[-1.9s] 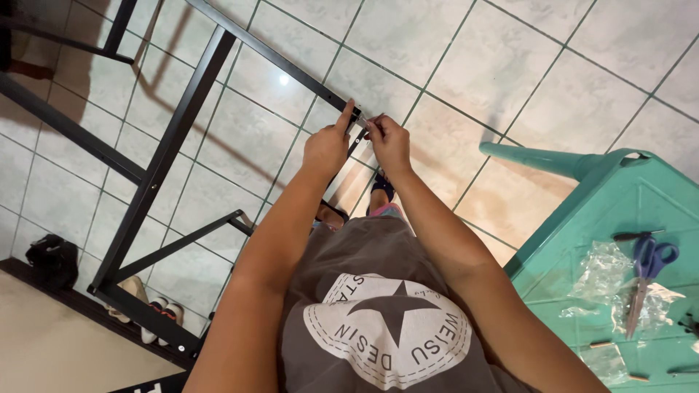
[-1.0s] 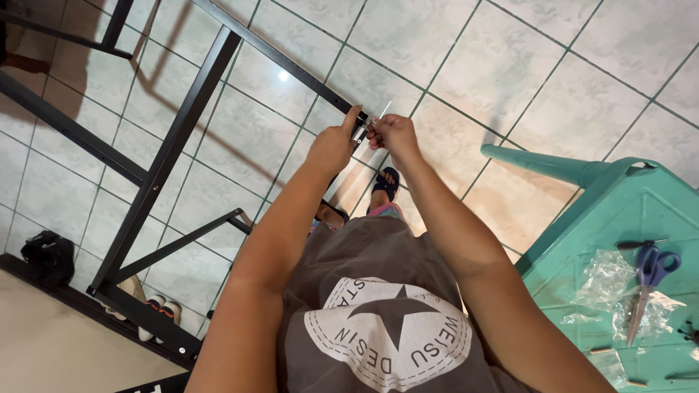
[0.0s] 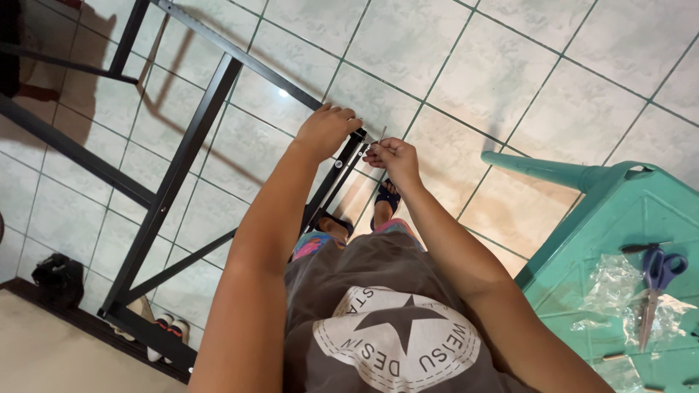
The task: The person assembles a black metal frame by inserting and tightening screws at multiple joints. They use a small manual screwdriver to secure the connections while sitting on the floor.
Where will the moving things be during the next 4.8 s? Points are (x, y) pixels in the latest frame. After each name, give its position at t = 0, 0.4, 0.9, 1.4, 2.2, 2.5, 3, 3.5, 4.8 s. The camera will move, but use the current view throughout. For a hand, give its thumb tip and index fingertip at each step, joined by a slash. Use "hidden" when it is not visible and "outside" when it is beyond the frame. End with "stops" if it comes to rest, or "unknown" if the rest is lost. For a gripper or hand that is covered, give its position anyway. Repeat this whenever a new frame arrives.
small silver hex key: (380, 139) (380, 138) (371, 145) (373, 143) (375, 144) (371, 144) (376, 144) (366, 152) (372, 143)
right hand: (377, 146)/(373, 148) (375, 146)/(374, 145) (375, 147)/(376, 147) (373, 144)/(374, 144) (372, 145)/(375, 148) (370, 147)/(374, 146) (375, 147)/(372, 148) (361, 157)/(365, 159) (370, 147)/(371, 143)

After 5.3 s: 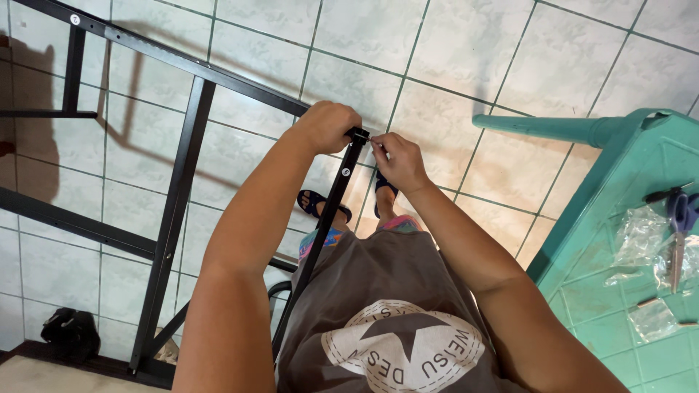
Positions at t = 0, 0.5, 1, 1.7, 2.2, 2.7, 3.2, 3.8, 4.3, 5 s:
small silver hex key: (375, 140) (380, 138) (372, 130) (401, 136) (376, 143) (377, 143) (378, 141) (374, 140) (383, 125) (377, 136)
right hand: (373, 144)/(376, 142) (384, 144)/(377, 132) (370, 135)/(365, 126) (393, 145)/(390, 144) (376, 146)/(377, 141) (374, 145)/(377, 142) (375, 144)/(374, 141) (378, 143)/(377, 136) (382, 124)/(376, 131) (375, 134)/(373, 138)

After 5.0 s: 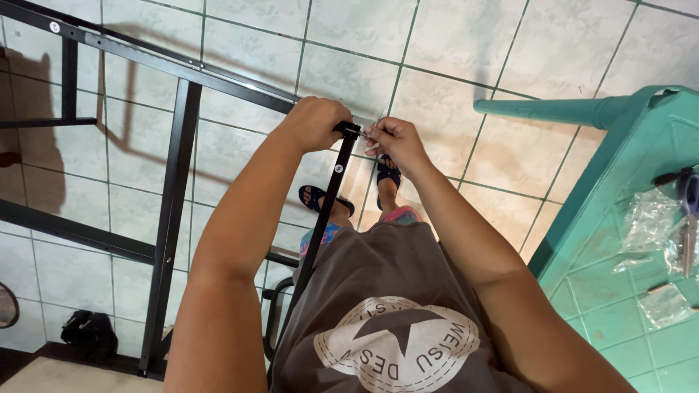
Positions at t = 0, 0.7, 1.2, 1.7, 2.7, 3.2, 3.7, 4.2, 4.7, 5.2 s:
small silver hex key: (371, 129) (374, 119) (369, 123) (363, 137) (364, 141) (369, 149) (365, 147) (372, 149) (377, 160) (363, 139)
right hand: (369, 127)/(367, 131) (369, 138)/(369, 129) (367, 139)/(365, 133) (364, 141)/(371, 132) (368, 139)/(370, 156) (369, 135)/(367, 146) (366, 138)/(359, 148) (367, 135)/(368, 144) (377, 142)/(374, 150) (365, 142)/(362, 141)

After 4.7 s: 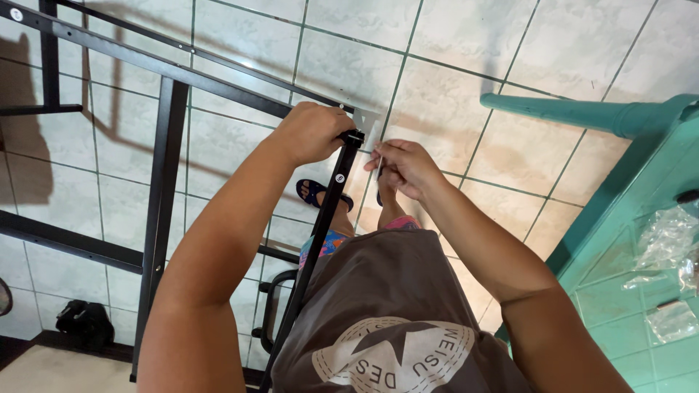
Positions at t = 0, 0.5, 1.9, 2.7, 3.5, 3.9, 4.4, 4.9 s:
small silver hex key: (380, 165) (366, 142) stops
right hand: (381, 146)/(378, 154) (369, 145)/(364, 144) (367, 138)/(364, 145) (367, 147)/(367, 143) (369, 142)/(368, 136) (375, 149)/(368, 140) (368, 146)/(362, 142) (369, 144)/(368, 141)

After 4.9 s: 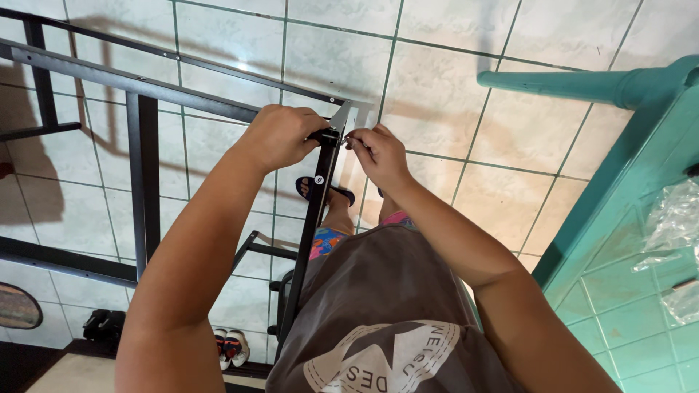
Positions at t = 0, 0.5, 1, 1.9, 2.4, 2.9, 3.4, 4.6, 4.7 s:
small silver hex key: (347, 141) (349, 140) (346, 134) (348, 132) (345, 137) (347, 150) (348, 158) (347, 140) (346, 139)

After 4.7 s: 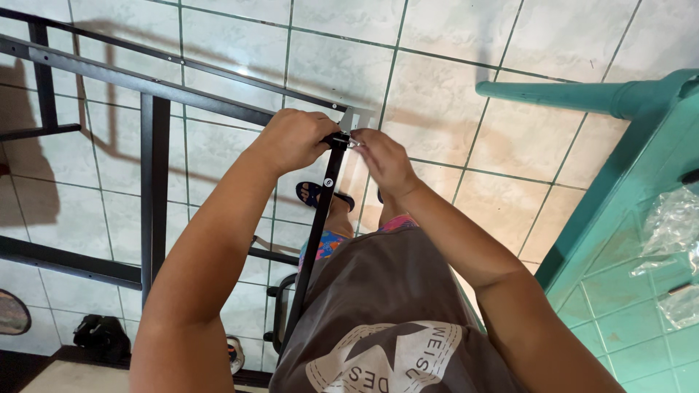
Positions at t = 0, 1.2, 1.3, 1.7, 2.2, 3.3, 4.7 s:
small silver hex key: (355, 143) (369, 153) (373, 151) (365, 138) (358, 136) (355, 137) (354, 140)
left hand: (328, 144)/(334, 136) (345, 131)/(341, 131) (346, 124)/(341, 128) (341, 118)/(338, 138) stops
right hand: (356, 146)/(357, 134) (375, 157)/(370, 153) (376, 157)/(373, 152) (367, 140)/(366, 142) (365, 141)/(360, 139) (359, 132)/(353, 138) (357, 141)/(355, 135)

